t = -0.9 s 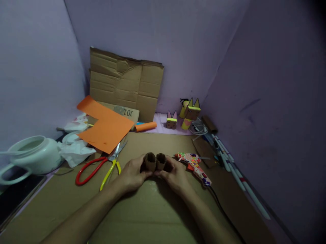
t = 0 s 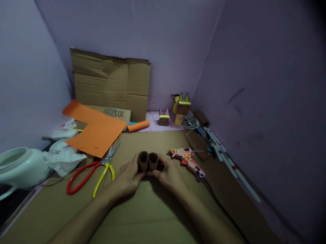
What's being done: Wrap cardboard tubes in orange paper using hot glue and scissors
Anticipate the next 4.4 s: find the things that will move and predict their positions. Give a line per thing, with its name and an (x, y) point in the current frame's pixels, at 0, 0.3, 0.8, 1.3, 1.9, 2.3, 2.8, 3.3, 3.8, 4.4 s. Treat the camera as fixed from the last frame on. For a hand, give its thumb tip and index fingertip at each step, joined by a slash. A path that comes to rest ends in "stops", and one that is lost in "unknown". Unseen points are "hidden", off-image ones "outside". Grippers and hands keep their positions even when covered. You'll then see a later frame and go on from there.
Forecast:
cardboard tube: (153, 161) (153, 162) (156, 157) (157, 155) (154, 135) stops
cardboard tube: (143, 161) (144, 161) (140, 156) (135, 154) (132, 153) (142, 154) (136, 161) (137, 156) (135, 161) (141, 156)
left hand: (144, 171)/(146, 160) (144, 171)/(146, 162) (146, 164)/(145, 153) (136, 155)/(139, 152) (132, 154)/(137, 150) (135, 159)/(134, 150) (137, 163)/(141, 163) (134, 157)/(137, 156) (135, 161)/(138, 162) (135, 159)/(134, 153)
right hand: (149, 171)/(146, 157) (148, 172)/(146, 158) (151, 166)/(151, 152) (156, 153)/(152, 151) (150, 136)/(152, 131) (143, 164)/(141, 150) (145, 166)/(136, 158) (147, 154)/(147, 159) (143, 160)/(149, 171) (146, 156)/(155, 166)

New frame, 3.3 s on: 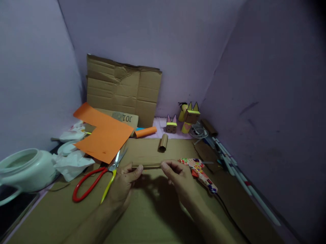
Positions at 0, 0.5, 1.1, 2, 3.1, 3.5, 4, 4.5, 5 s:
cardboard tube: (149, 165) (147, 170) (153, 165) (140, 161) (145, 160) (140, 160) (138, 160) (137, 160) (135, 161)
orange paper sheet: (105, 135) (105, 135) (105, 135) (105, 135) (112, 140) (123, 120) (157, 151) (153, 154) (157, 157)
left hand: (147, 166)/(148, 165) (148, 171)/(149, 171) (149, 169)/(145, 161) (138, 171)/(135, 157) (138, 169)/(140, 163) (135, 177)/(135, 162) (141, 162)/(144, 163) (138, 153)/(138, 149) (135, 166)/(136, 153)
right hand: (161, 164)/(159, 169) (156, 170)/(162, 182) (160, 166)/(168, 177) (148, 147)/(148, 148) (110, 123)/(113, 120) (127, 106)/(128, 106) (156, 165)/(151, 163) unknown

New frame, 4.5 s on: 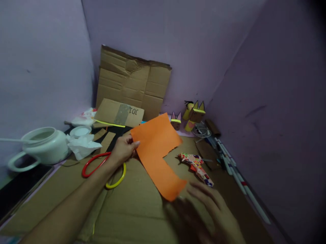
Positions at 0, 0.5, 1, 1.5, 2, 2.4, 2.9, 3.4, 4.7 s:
cardboard tube: (140, 149) (138, 149) (148, 160) (128, 136) (122, 139) (128, 141) (163, 137) (162, 174) (155, 210)
orange paper sheet: (155, 146) (159, 148) (154, 146) (151, 153) (151, 153) (152, 153) (158, 152) (153, 152) (155, 157)
patterned hot glue gun: (196, 165) (196, 165) (196, 165) (195, 164) (195, 149) (198, 152) stops
left hand: (142, 142)/(142, 139) (138, 154)/(139, 142) (143, 165)/(139, 150) (131, 138)/(126, 133) (125, 143)/(119, 140) (129, 143)/(124, 138) (162, 138)/(161, 133) (157, 180)/(157, 169) (144, 142)/(142, 140)

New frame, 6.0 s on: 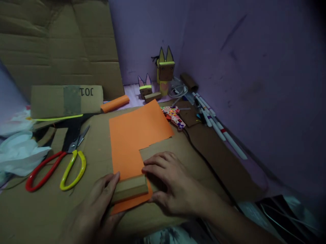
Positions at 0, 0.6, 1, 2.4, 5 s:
cardboard tube: (130, 188) (134, 191) (133, 195) (133, 197) (140, 195)
left hand: (114, 204)/(118, 176) (123, 205)/(122, 175) (125, 210)/(126, 175) (116, 132)/(113, 125) (115, 134)/(115, 124)
right hand: (148, 202)/(142, 172) (153, 195)/(141, 175) (151, 203)/(128, 188) (141, 202)/(130, 188) (151, 201)/(134, 185)

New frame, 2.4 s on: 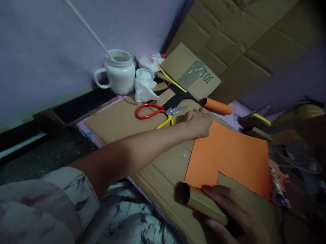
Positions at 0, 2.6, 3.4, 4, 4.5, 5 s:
cardboard tube: (202, 203) (206, 208) (204, 207) (209, 208) (204, 206) (203, 207)
left hand: (205, 128)/(205, 120) (203, 129)/(208, 121) (208, 126)/(208, 117) (174, 210)/(187, 186) (211, 162)/(221, 155) (209, 161)/(216, 153)
right hand: (209, 217)/(205, 194) (216, 227)/(208, 196) (214, 219)/(207, 197) (215, 223)/(207, 196) (214, 221)/(210, 198) (213, 218)/(205, 195)

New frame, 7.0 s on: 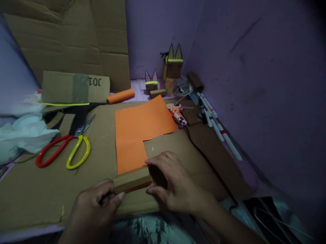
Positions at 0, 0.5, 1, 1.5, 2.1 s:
cardboard tube: (132, 180) (135, 181) (140, 180) stops
orange paper sheet: (139, 127) (139, 127) (142, 130) (146, 130) (121, 142)
left hand: (120, 190)/(113, 207) (121, 195)/(113, 207) (129, 151)/(135, 140) (139, 149)/(144, 138) (100, 167)/(110, 164)
right hand: (148, 191)/(145, 168) (146, 187)/(151, 190) (148, 187)/(152, 192) (147, 193)/(154, 196) (147, 190)/(156, 195)

